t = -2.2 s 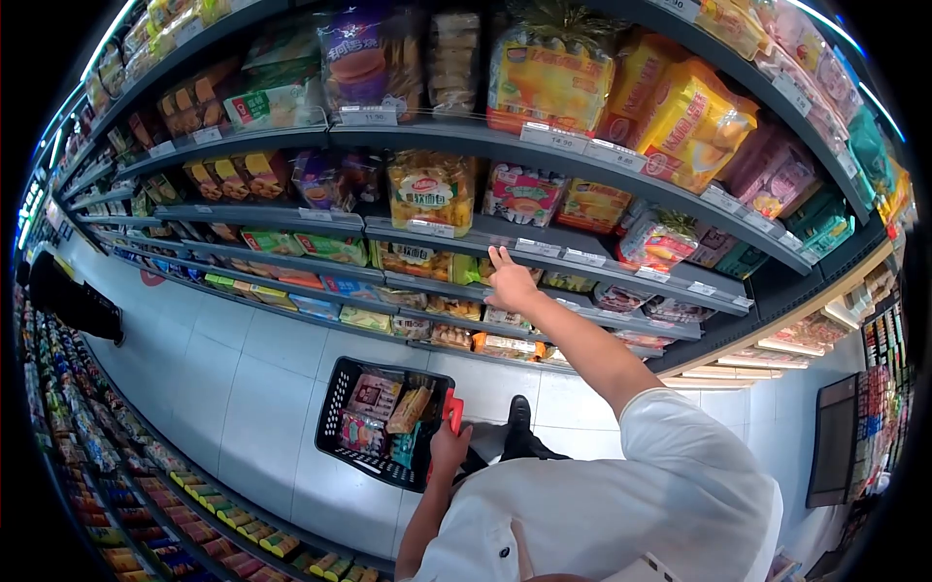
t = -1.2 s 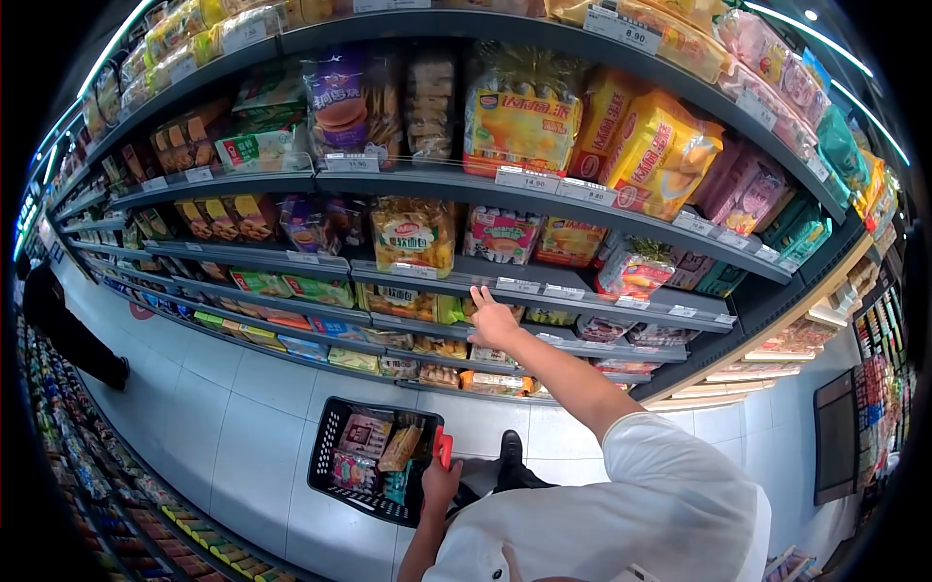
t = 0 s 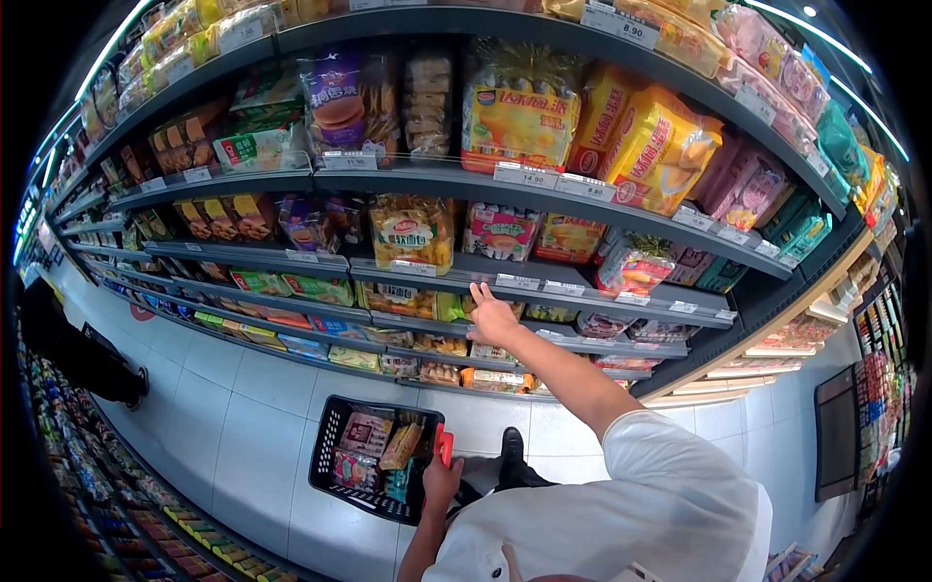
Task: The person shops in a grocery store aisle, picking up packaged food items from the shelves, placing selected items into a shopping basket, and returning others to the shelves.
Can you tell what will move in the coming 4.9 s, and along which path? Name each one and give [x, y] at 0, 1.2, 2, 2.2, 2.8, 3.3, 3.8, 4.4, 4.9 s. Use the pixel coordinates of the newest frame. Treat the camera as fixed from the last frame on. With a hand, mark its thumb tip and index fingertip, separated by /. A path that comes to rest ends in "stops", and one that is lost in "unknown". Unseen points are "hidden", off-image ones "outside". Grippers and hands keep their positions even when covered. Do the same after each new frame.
black shopping basket with red handle: [376, 457] [365, 465] [391, 457] [399, 457] [400, 455] [398, 452] [402, 449] [389, 457] [388, 459]
left hand: [462, 461]/[446, 463] [459, 478]/[445, 473] [459, 482]/[446, 485] stops
right hand: [472, 339]/[483, 324] [473, 335]/[482, 321] [471, 336]/[477, 309] [470, 324]/[469, 305] [586, 144]/[604, 113] [564, 124]/[581, 98] [565, 137]/[581, 106] [558, 122]/[570, 90] [557, 122]/[563, 93]

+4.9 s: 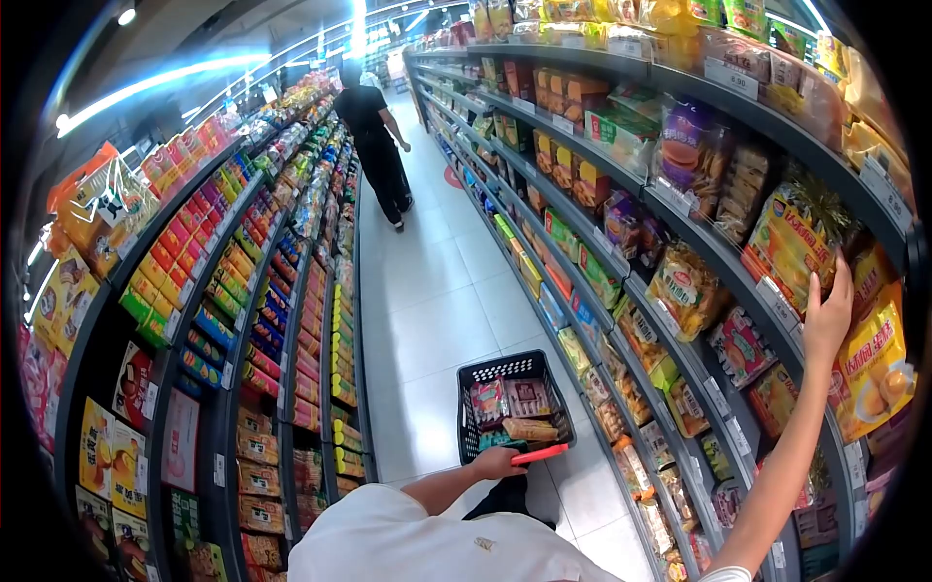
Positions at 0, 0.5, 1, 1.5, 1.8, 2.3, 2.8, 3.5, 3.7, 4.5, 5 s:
right hand: [822, 273]/[838, 248] [821, 277]/[839, 250] [824, 280]/[845, 252] [816, 289]/[837, 260] [811, 294]/[833, 271] [814, 298]/[835, 276] [811, 301]/[828, 282] [810, 306]/[820, 296] [805, 309]/[813, 299] [805, 305]/[817, 290] [807, 306]/[818, 294]

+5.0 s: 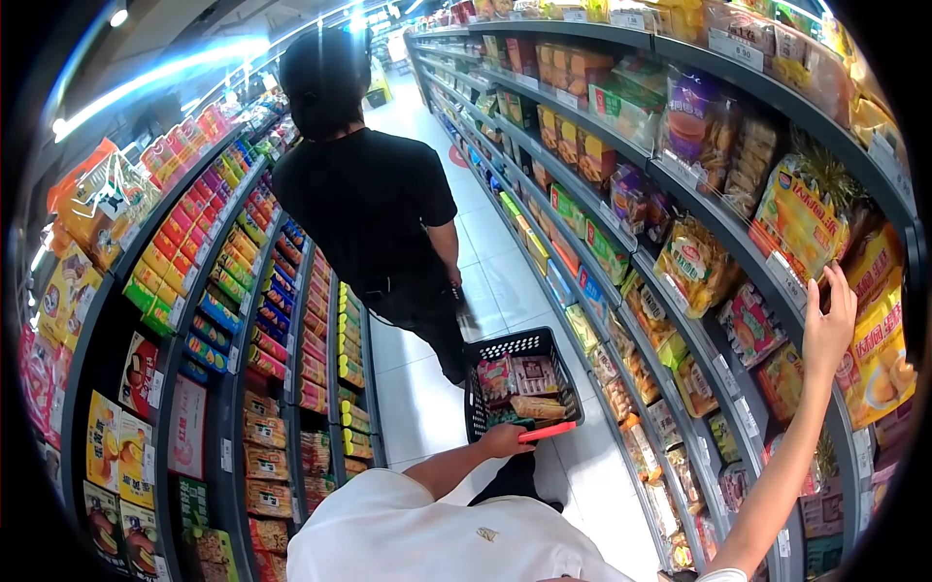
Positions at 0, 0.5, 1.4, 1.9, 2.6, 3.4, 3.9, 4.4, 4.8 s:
black shopping basket with red handle: [521, 384] [522, 383] [542, 391] [545, 402] [541, 400] [534, 398] [517, 408] [516, 425] [518, 427]
left hand: [534, 449]/[524, 441] [533, 450]/[523, 441] [536, 453]/[523, 444] [527, 450]/[514, 446] [529, 450]/[517, 445] [527, 450]/[517, 443] [521, 460]/[515, 449] [503, 480]/[499, 470] [503, 481]/[500, 468]
right hand: [818, 284]/[829, 271] [815, 287]/[827, 274] [574, 547]/[578, 550] [596, 537]/[599, 538] [596, 552]/[599, 554] [730, 396]/[752, 372] [719, 371]/[763, 340] outside [536, 578]/[546, 579]

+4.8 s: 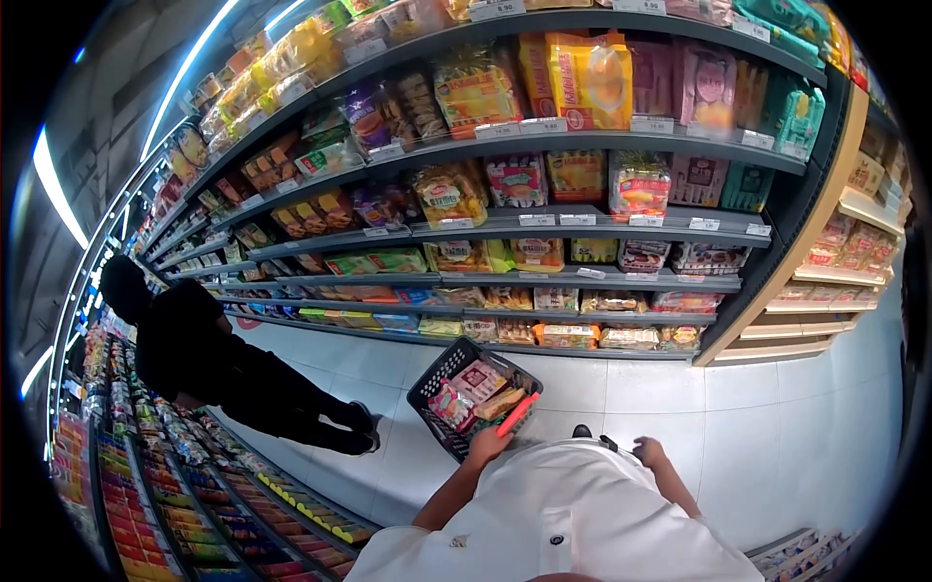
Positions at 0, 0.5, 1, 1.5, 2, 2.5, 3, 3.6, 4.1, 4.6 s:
black shopping basket with red handle: [473, 399] [469, 397] [470, 396] [469, 397] [468, 395] [464, 391] [464, 392] [463, 392] [461, 390] [457, 387]
right hand: [629, 451]/[636, 443] [621, 430]/[628, 425] [604, 382]/[611, 377] [517, 174]/[525, 140] [510, 181]/[517, 147] [618, 422]/[629, 426] [609, 420]/[615, 415] [545, 227]/[554, 203] [488, 128]/[493, 107] [489, 132]/[494, 117]

